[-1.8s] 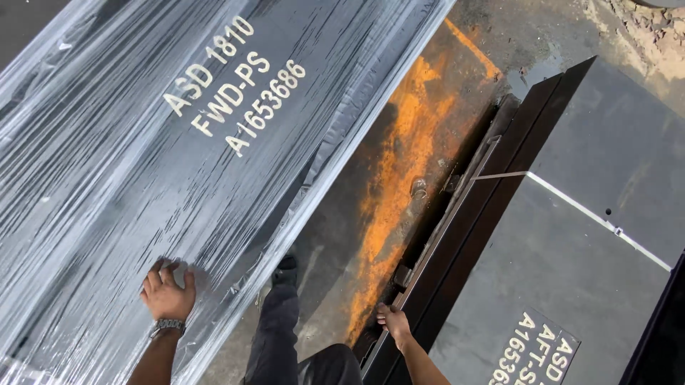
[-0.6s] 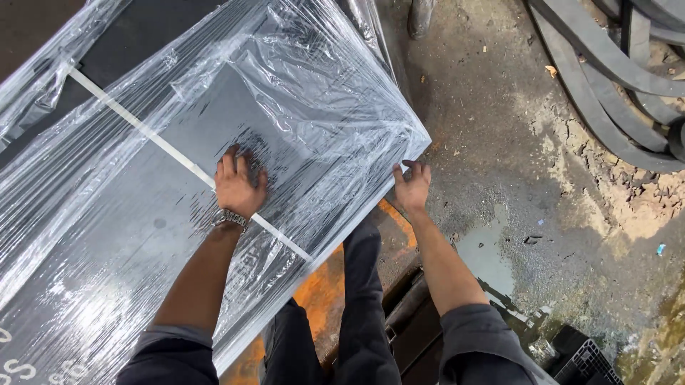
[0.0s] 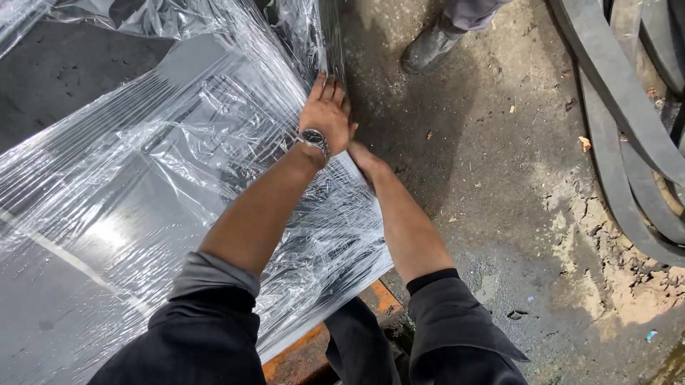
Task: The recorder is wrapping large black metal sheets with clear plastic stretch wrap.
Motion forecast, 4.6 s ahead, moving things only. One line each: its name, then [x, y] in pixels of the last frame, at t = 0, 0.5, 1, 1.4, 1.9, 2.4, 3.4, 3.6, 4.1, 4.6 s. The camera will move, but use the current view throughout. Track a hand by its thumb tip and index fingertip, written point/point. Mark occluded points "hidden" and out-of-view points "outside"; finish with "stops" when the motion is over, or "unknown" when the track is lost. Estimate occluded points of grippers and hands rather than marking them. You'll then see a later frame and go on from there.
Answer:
left hand: [359, 125]/[352, 90] [346, 135]/[336, 119] [351, 143]/[345, 122] [274, 144]/[257, 107] [286, 149]/[275, 107] [287, 150]/[277, 109] [16, 244]/outside [19, 238]/outside [96, 241]/[66, 227] [59, 277]/[18, 265]
right hand: [349, 125]/[334, 143] [341, 124]/[339, 110] [344, 123]/[332, 122] [342, 123]/[335, 130] [344, 122]/[331, 130] [328, 119]/[311, 122] [358, 108]/[365, 112] [349, 112]/[335, 112] [302, 112]/[292, 111] [358, 115]/[357, 129]

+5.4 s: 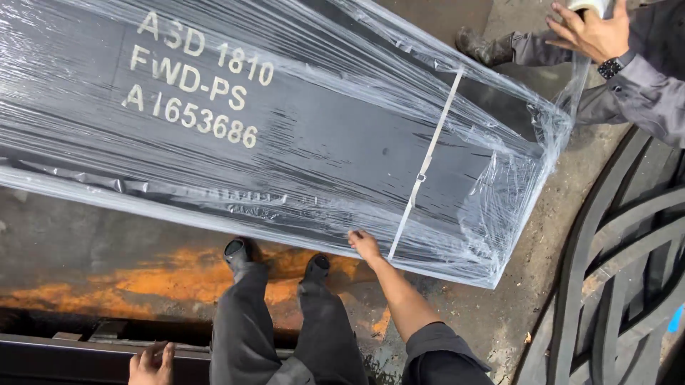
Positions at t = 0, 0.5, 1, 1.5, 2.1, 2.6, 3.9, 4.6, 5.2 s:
roll of clear plastic stretch wrap: [589, 7] [589, 7] hidden hidden hidden outside outside outside outside
left hand: [172, 342]/[162, 343] outside outside unknown
right hand: [349, 230]/[348, 237] [98, 224]/[111, 234] outside outside outside outside outside outside outside

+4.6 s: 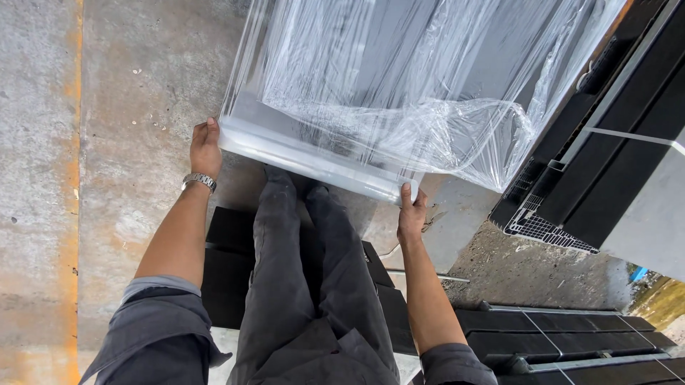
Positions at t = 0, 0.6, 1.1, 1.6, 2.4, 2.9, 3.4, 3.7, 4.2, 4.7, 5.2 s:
roll of clear plastic stretch wrap: [312, 163] [321, 163] [334, 181] [394, 210] [442, 226] [480, 220] [540, 204] [554, 187] [568, 176] [583, 189] [648, 150]
left hand: [213, 118]/[219, 124] [236, 127]/[240, 130] [254, 159]/[257, 160] [318, 193]/[331, 193] [366, 222]/[373, 215] [404, 218]/[410, 217] [458, 197]/[467, 189] [493, 189]/[505, 182] [503, 197]/[514, 189] [490, 191]/[494, 183] [549, 172]/[558, 162]
right hand: [407, 186]/[409, 184] [405, 184]/[405, 187] [409, 220]/[415, 205] [458, 233]/[464, 215] [495, 241]/[504, 224] [529, 235]/[534, 220] [565, 234]/[585, 228] [561, 230]/[580, 217] [584, 208]/[604, 198] [633, 218]/[656, 209] [648, 200]/[677, 183]

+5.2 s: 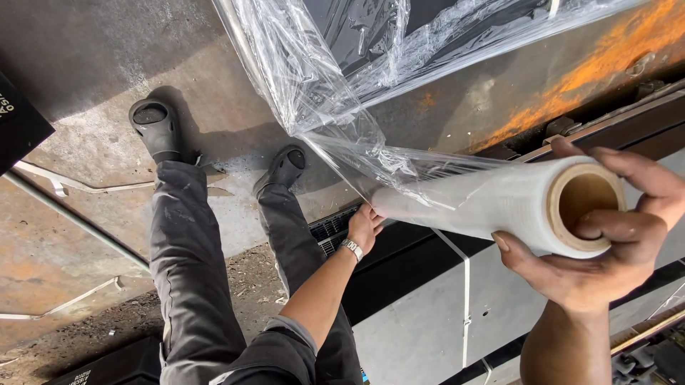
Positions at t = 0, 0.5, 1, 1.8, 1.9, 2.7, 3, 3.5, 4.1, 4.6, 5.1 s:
roll of clear plastic stretch wrap: [492, 204] [517, 69] outside outside outside outside outside outside outside outside outside
left hand: [366, 201]/[381, 200] [395, 187]/[428, 199] [467, 166]/[507, 168] outside outside outside outside outside outside outside outside
right hand: [501, 230]/[588, 206] outside outside outside outside outside outside outside outside outside outside

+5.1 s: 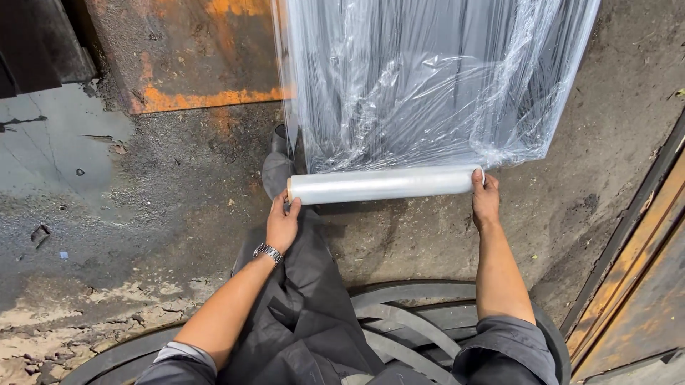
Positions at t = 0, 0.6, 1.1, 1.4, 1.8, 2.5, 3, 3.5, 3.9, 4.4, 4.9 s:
roll of clear plastic stretch wrap: [385, 185] [380, 204] [374, 204] [373, 198] [381, 198] [421, 199] [429, 205] [418, 205] [423, 203] [469, 220] [471, 219]
left hand: [298, 201]/[288, 190] [307, 208]/[303, 209] [307, 210]/[305, 209] [309, 205]/[308, 204] [318, 198]/[326, 197] [405, 210]/[398, 195] [419, 211]/[417, 191] [408, 218]/[405, 198] [411, 213]/[414, 196] [420, 185]/[433, 188] [394, 192]/[400, 191]
right hand: [477, 171]/[477, 174] [460, 189]/[461, 189] [450, 186]/[450, 188] [447, 185]/[447, 186] [434, 201]/[437, 196] [458, 212]/[460, 212] [468, 241]/[473, 229] [420, 210]/[422, 199] [441, 206]/[437, 204] [453, 214]/[462, 214] [459, 204]/[451, 194]

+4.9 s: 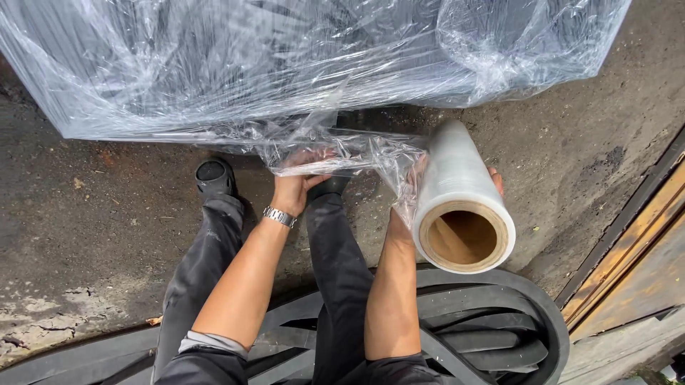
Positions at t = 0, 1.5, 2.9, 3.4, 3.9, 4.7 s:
roll of clear plastic stretch wrap: [458, 195] [422, 155] hidden hidden hidden hidden
left hand: [320, 150]/[334, 148] [302, 165]/[232, 130] unknown
right hand: [438, 169]/[424, 151] [346, 197]/[374, 163] unknown

